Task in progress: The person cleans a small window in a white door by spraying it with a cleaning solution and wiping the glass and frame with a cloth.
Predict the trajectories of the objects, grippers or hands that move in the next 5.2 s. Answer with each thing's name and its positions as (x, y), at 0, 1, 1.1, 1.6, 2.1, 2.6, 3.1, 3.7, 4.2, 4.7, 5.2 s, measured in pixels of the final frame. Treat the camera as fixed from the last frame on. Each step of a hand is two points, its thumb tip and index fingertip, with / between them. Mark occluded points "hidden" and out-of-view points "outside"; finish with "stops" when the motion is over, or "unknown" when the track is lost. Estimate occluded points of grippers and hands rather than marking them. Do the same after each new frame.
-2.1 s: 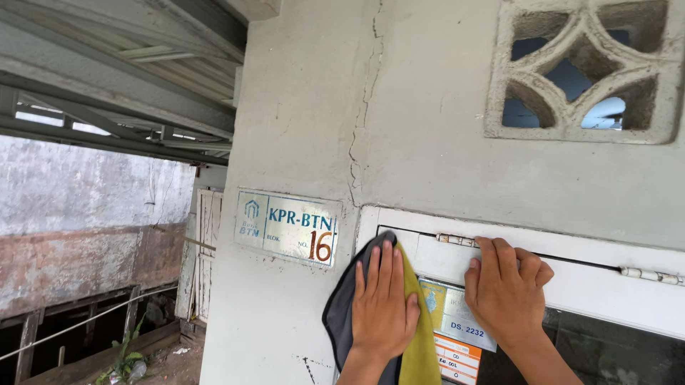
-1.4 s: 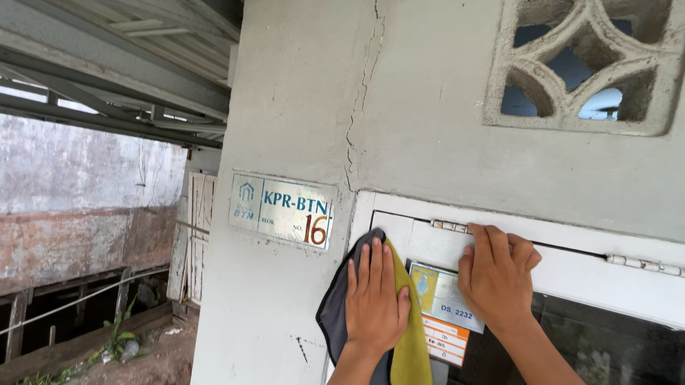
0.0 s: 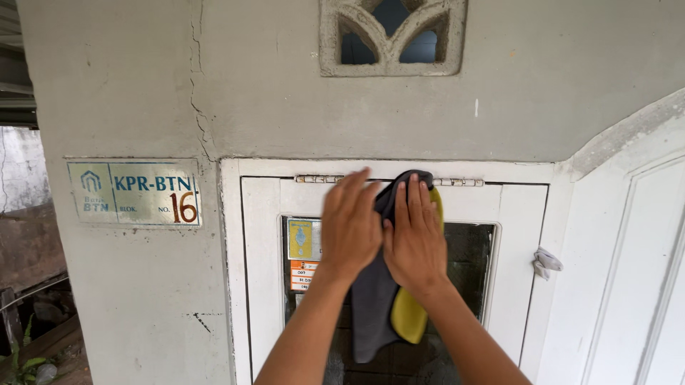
yellow and gray microfiber cloth: (394, 267) (409, 265) (415, 267) (397, 264) (468, 276) (489, 281) (495, 279) (505, 279) (486, 275) (470, 271) (491, 287)
left hand: (369, 208)/(375, 179) (337, 199)/(334, 173) (339, 197)/(336, 171) (339, 198)/(337, 174) (350, 194)/(335, 173) (353, 196)/(334, 175) (423, 187)/(419, 186) (422, 181)/(412, 181) (418, 182)/(410, 182) (410, 183)/(406, 173) (412, 183)/(406, 172)
right hand: (388, 218)/(405, 182) (404, 228)/(411, 186) (387, 241)/(413, 189) (383, 233)/(389, 192) (439, 248)/(488, 197) (495, 239)/(511, 201) (487, 238)/(505, 194) (512, 224)/(530, 197) (467, 233)/(485, 193) (464, 250)/(482, 191) (495, 257)/(512, 216)

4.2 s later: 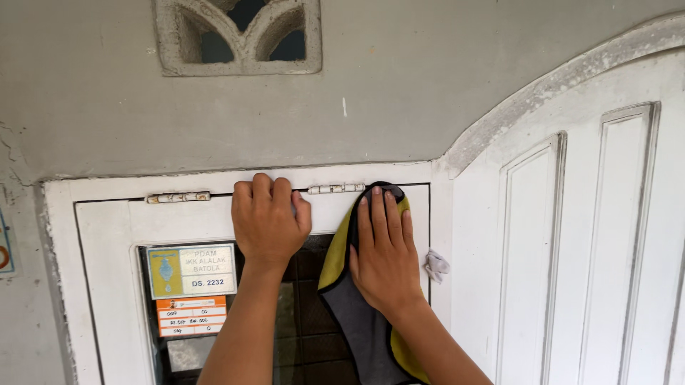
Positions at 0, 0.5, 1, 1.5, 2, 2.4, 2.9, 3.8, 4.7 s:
yellow and gray microfiber cloth: (375, 291) (365, 288) (384, 304) (407, 337) (409, 334) (405, 291) (414, 311) (394, 281) (415, 280)
left hand: (294, 194)/(284, 195) (290, 196)/(282, 186) (291, 197)/(282, 184) (291, 195)/(282, 183) (291, 196)/(280, 185) (291, 195)/(280, 184) (290, 195)/(281, 183) (285, 195)/(274, 171) (284, 197)/(273, 174)
right hand: (354, 246)/(366, 200) (359, 265)/(369, 200) (388, 269)/(398, 223) (401, 337)/(403, 306) (377, 319)/(389, 286) (373, 248)/(389, 210) (376, 274)/(389, 238) (368, 240)/(391, 196) (388, 236)/(426, 190)

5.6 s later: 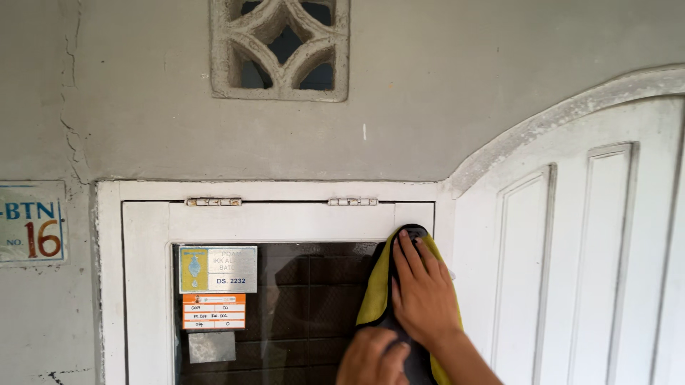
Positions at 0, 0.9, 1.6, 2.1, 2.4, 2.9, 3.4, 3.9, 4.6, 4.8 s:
yellow and gray microfiber cloth: (409, 312) (290, 333) (324, 323) (323, 323) (235, 332) (328, 327) (356, 331) (328, 323) (327, 323) (307, 325)
left hand: (403, 354)/(405, 339) (341, 283)/(303, 249) (369, 277)/(337, 249) (354, 287)/(345, 251) (266, 278)/(234, 248) (384, 291)/(385, 252) (383, 290)/(379, 264) (358, 286)/(348, 255) (344, 276)/(334, 247) (318, 272)/(287, 250)
right hand: (393, 280)/(399, 241) (408, 272)/(398, 247) (409, 265)/(403, 235) (411, 267)/(402, 235) (411, 267)/(403, 234) (409, 266)/(403, 236) (406, 264)/(403, 235) (410, 268)/(403, 236) stops

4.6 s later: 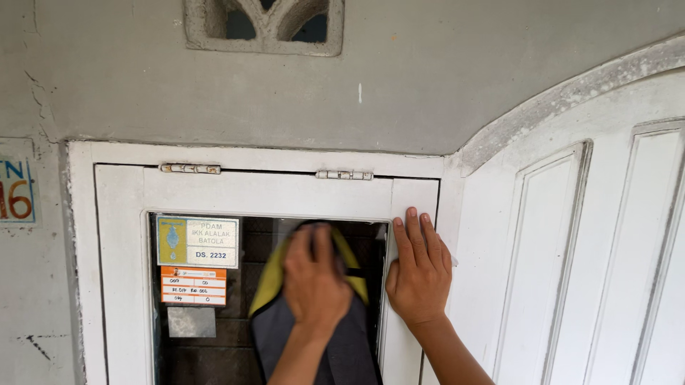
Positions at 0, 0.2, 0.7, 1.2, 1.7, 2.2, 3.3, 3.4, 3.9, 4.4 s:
yellow and gray microfiber cloth: (312, 310) (288, 310) (336, 332) (341, 323) (257, 316) (299, 302) (274, 303) (295, 307) (198, 314) (294, 322)
left hand: (334, 261)/(324, 229) (305, 254)/(269, 228) (360, 318)/(377, 268) (372, 292)/(382, 248) (281, 289)/(287, 230) (331, 279)/(323, 235) (311, 276)/(302, 225) (340, 290)/(342, 238) (233, 279)/(217, 237) (331, 288)/(323, 248)
right hand: (407, 256)/(400, 219) (407, 255)/(400, 218) (408, 254)/(400, 220) (407, 253)/(400, 219) (405, 256)/(398, 220) (401, 255)/(400, 220) (402, 256)/(397, 221) (403, 255)/(397, 221) (407, 258)/(397, 226) (401, 276)/(395, 238)

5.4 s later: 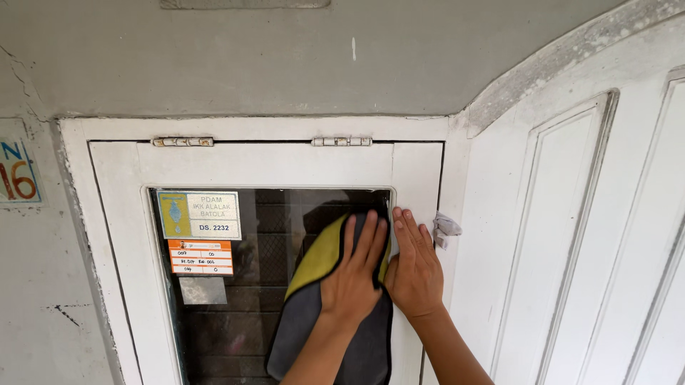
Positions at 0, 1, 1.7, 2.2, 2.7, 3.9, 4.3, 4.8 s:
yellow and gray microfiber cloth: (334, 305) (332, 288) (323, 281) (355, 288) (352, 288) (362, 269) (374, 258) (386, 252)
left hand: (370, 279)/(382, 222) (370, 254)/(379, 206) (353, 249)/(356, 198) (401, 240)/(405, 199) (358, 237)/(377, 205) (334, 210)/(340, 177) (318, 207)/(309, 167) (306, 182)/(303, 160)
right hand: (406, 249)/(399, 219) (395, 255)/(386, 220) (399, 253)/(391, 224) (384, 250)/(388, 230) (403, 261)/(397, 245) (362, 236)/(375, 198) (359, 204)/(385, 170) (369, 195)/(396, 155)

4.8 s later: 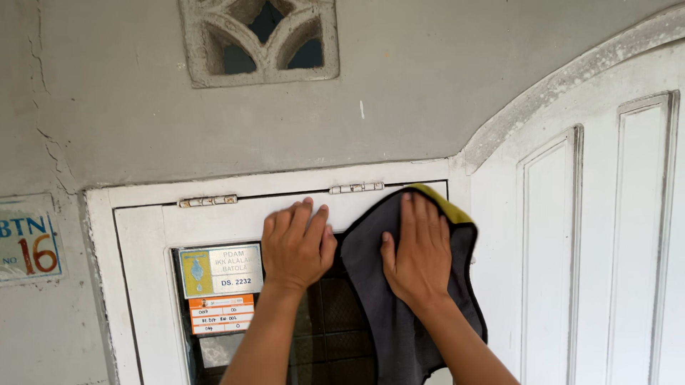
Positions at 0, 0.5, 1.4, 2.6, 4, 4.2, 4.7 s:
yellow and gray microfiber cloth: (412, 287) (425, 290) (401, 289) (447, 294) (449, 372) (450, 368) (444, 357)
left hand: (328, 226)/(324, 207) (312, 210)/(308, 195) stops
right hand: (388, 234)/(410, 195) (393, 254)/(401, 208) (358, 254)/(364, 208) (415, 254)/(430, 206) (421, 366)/(421, 338) (417, 362)/(418, 324) (418, 358)/(418, 302)

